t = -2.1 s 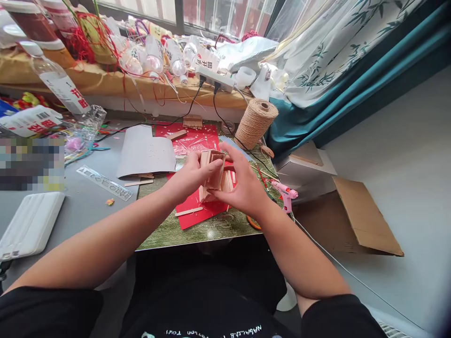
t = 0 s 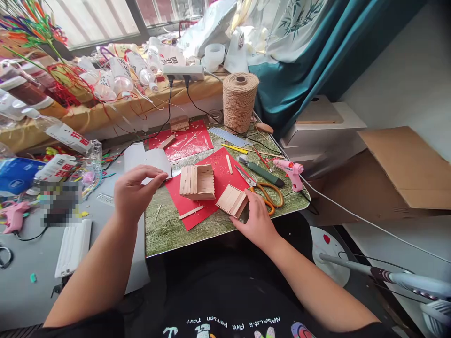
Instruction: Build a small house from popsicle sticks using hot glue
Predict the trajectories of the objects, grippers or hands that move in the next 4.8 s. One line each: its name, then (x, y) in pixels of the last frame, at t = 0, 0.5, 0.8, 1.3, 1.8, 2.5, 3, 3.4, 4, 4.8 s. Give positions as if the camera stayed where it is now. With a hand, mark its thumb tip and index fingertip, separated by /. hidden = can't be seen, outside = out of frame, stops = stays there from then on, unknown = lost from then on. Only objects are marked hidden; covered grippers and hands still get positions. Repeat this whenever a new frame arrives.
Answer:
left hand: (162, 175)/(159, 179) (146, 178)/(152, 192) (148, 184)/(151, 202) (127, 190)/(140, 209) (83, 221)/(134, 220) (135, 187)/(142, 205) (147, 191)/(147, 200) (164, 189)/(167, 186) (185, 197)/(187, 190) (182, 195)/(173, 172)
right hand: (234, 214)/(246, 189) (233, 215)/(245, 191) (233, 216)/(243, 192) (231, 216)/(241, 193) (228, 217)/(240, 192) (230, 215)/(240, 192) (231, 216)/(241, 193) (219, 215)/(214, 195) (198, 199)/(180, 191) (198, 203)/(208, 162)

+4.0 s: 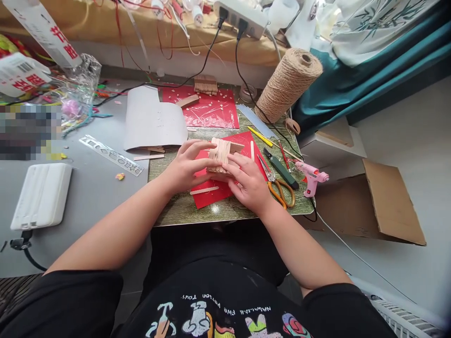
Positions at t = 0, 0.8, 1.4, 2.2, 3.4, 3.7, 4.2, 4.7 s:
large popsicle-stick house frame: (224, 158) (221, 157) (214, 154) (223, 171) (215, 190) (218, 192) (216, 180) (215, 151)
small popsicle-stick box: (291, 193) (261, 166) stops
left hand: (213, 172)/(220, 165) (207, 168)/(206, 139) (211, 171)/(200, 130) (203, 169)/(199, 141) (187, 174)/(212, 143) (188, 178)/(209, 145) (190, 161)/(210, 143) (208, 174)/(192, 126)
right hand: (232, 178)/(220, 164) (228, 183)/(251, 140) (241, 175)/(250, 149) (238, 170)/(233, 149) (236, 220)/(240, 163) (234, 214)/(240, 157) (239, 188)/(249, 152) (243, 172)/(241, 150)

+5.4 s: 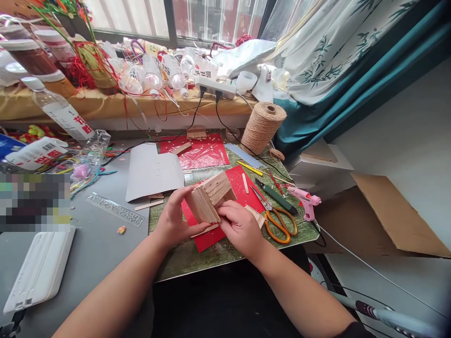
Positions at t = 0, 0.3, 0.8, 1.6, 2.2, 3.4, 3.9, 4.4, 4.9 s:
large popsicle-stick house frame: (210, 198) (197, 185) (201, 184) (224, 203) (219, 198) (211, 192) (217, 195) (221, 200) (208, 194)
left hand: (207, 223)/(189, 189) (201, 209)/(188, 189) (196, 208)/(200, 201) (205, 226)/(221, 226) (208, 222)/(219, 216) (203, 215)/(215, 207) (204, 219)/(217, 217) (204, 224)/(217, 224) (204, 217)/(184, 185)
right hand: (219, 216)/(210, 220) (235, 218)/(228, 217) (266, 201)/(267, 206) (223, 168)/(224, 176) unknown

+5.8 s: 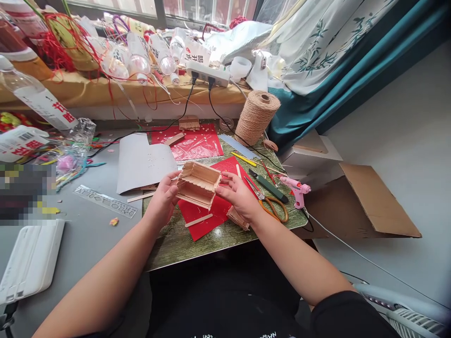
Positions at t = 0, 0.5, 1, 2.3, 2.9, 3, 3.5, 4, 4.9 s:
large popsicle-stick house frame: (198, 185) (195, 196) (196, 196) (214, 187) (209, 186) stops
small popsicle-stick box: (238, 218) (238, 218) (248, 212) (269, 207) (253, 203) (252, 204) (247, 195) (243, 206) (251, 209)
left hand: (177, 185)/(182, 173) (181, 180)/(184, 185) (178, 178)/(183, 180) (209, 205)/(205, 162) (207, 202)/(199, 162) stops
right hand: (216, 189)/(222, 174) (240, 206)/(242, 202) (243, 219)/(248, 203) (250, 218)/(267, 187) (244, 219)/(261, 188) (246, 219)/(261, 188) (238, 209)/(252, 180) (236, 211)/(251, 197) (246, 226)/(252, 190)

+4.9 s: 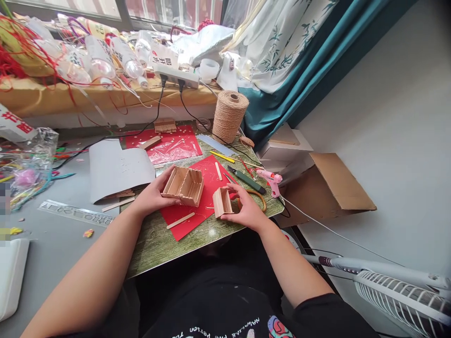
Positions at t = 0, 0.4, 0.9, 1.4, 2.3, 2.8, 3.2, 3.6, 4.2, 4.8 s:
small popsicle-stick box: (223, 202) (219, 191) (197, 184) (194, 185) (192, 185) (191, 186) (183, 189) (182, 189) (182, 186) (191, 186)
left hand: (181, 201)/(174, 164) (180, 205)/(174, 166) (181, 208)/(173, 166) (181, 207)/(173, 166) (181, 207)/(173, 167) (180, 210)/(171, 168) (179, 208)/(171, 168) (180, 207)/(172, 169) (179, 206)/(171, 168) (180, 202)/(174, 166)
right hand: (222, 219)/(226, 185) (219, 207)/(224, 175) (196, 199)/(205, 165) (194, 202)/(199, 168) (192, 201)/(192, 170) (192, 202)/(191, 173) (189, 202)/(180, 184) (191, 202)/(174, 190) (188, 210)/(176, 191) (200, 207)/(198, 197)

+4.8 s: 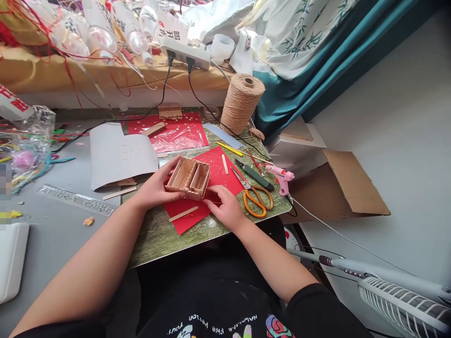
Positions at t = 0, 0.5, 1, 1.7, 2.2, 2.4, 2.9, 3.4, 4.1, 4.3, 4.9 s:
large popsicle-stick house frame: (188, 178) (189, 178) (189, 178) (189, 174) (186, 174) (207, 183) (202, 181) (209, 192) (210, 194) (212, 192) (210, 183)
small popsicle-stick box: (198, 178) (199, 178) (199, 178) (193, 176) (179, 181) (184, 184) (196, 190) (226, 197) hidden hidden hidden
left hand: (186, 195)/(180, 156) (186, 195)/(182, 156) (187, 195)/(183, 156) (194, 200)/(162, 159) (194, 193)/(160, 157) (208, 217)/(175, 160) (209, 216)/(183, 156) (205, 218)/(205, 173) (210, 226)/(193, 175) (216, 224)/(195, 176) (209, 217)/(186, 163)
right hand: (206, 201)/(204, 191) (208, 198)/(207, 192) (207, 197)/(206, 192) (224, 189)/(221, 183) (220, 199)/(233, 171) (227, 226)/(245, 164) (222, 215)/(233, 165) (209, 218)/(206, 182) unknown

